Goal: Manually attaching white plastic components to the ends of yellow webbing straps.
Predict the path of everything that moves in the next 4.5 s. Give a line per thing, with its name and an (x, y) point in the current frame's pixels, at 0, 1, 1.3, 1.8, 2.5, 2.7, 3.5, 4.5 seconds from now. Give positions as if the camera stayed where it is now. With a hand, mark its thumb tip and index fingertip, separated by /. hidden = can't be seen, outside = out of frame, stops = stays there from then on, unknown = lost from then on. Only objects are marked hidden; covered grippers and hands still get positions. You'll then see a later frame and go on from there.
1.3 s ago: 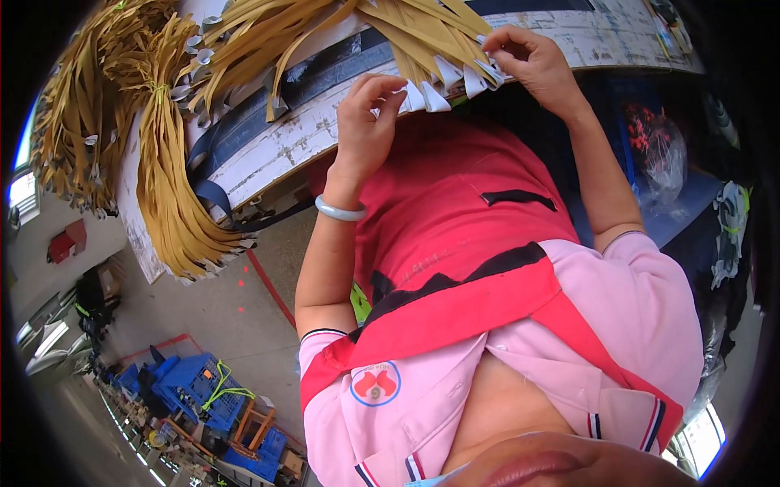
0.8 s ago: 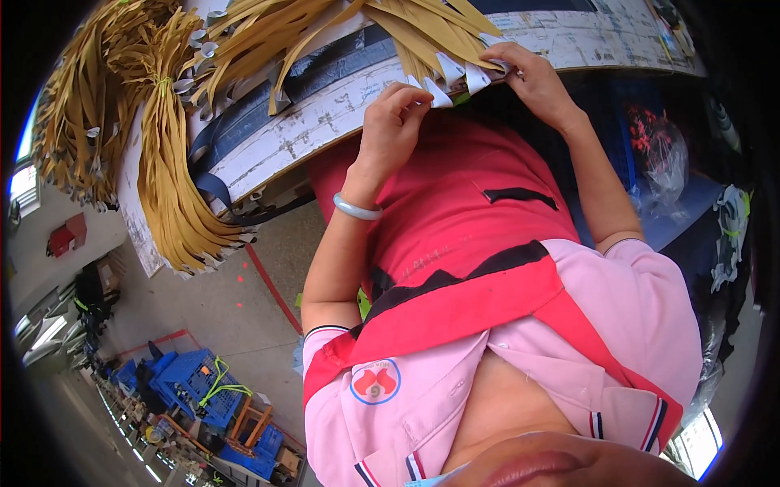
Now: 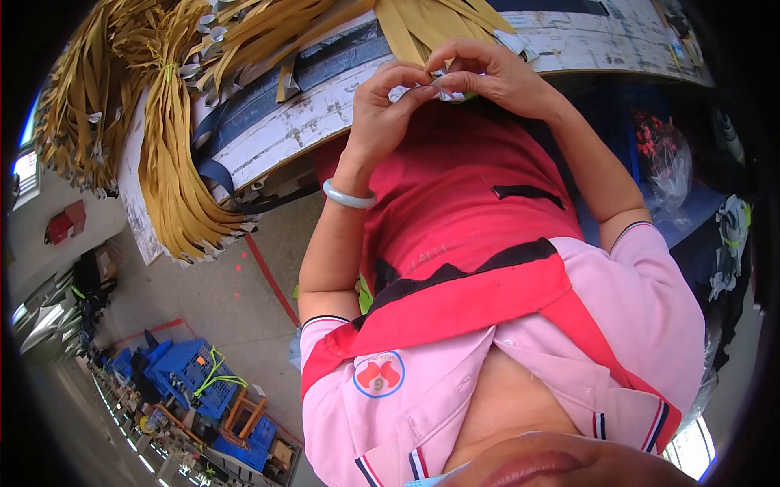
yellow webbing strap with white tip: (406, 41) (393, 28) (387, 37) hidden hidden hidden hidden hidden
yellow webbing strap with white tip: hidden hidden hidden hidden (477, 5) (434, 13) (411, 18) (387, 13)
left hand: (428, 91)/(427, 83) (403, 66)/(400, 55) (401, 77)/(395, 79) (201, 87)/(202, 85) (380, 88)/(385, 82) (442, 61)/(443, 46) (424, 72)/(422, 62) (393, 52)/(391, 44)
right hand: (446, 80)/(437, 73) (413, 46)/(421, 50) (412, 48)/(418, 63) (444, 47)/(454, 60) (513, 44)/(519, 40) (479, 53)/(484, 47) (438, 57)/(426, 50) (409, 61)/(406, 47)

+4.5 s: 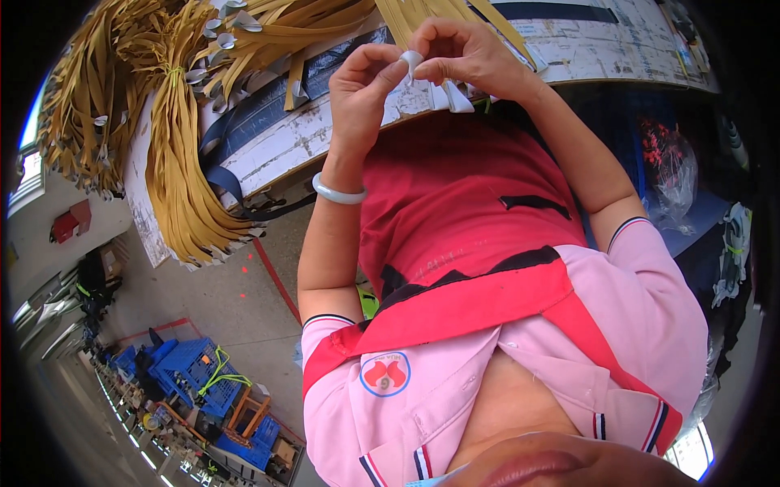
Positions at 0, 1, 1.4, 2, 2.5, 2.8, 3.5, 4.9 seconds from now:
yellow webbing strap with white tip: (396, 24) (381, 30) (400, 36) (390, 45) hidden hidden hidden hidden
yellow webbing strap with white tip: hidden hidden hidden hidden (496, 24) (456, 42) (391, 28) (387, 28)
left hand: (403, 64)/(400, 56) (391, 59)/(384, 36) (388, 79)/(388, 75) (394, 94)/(390, 94) (212, 124)/(210, 119) (360, 111)/(361, 106) (432, 78)/(425, 75) (396, 71)/(393, 58)
right hand: (418, 74)/(415, 59) (414, 54)/(411, 48) (410, 71)/(414, 74) (405, 81)/(409, 89) (501, 47)/(501, 57) (480, 86)/(469, 74) (430, 67)/(434, 64) (406, 57)/(404, 57)

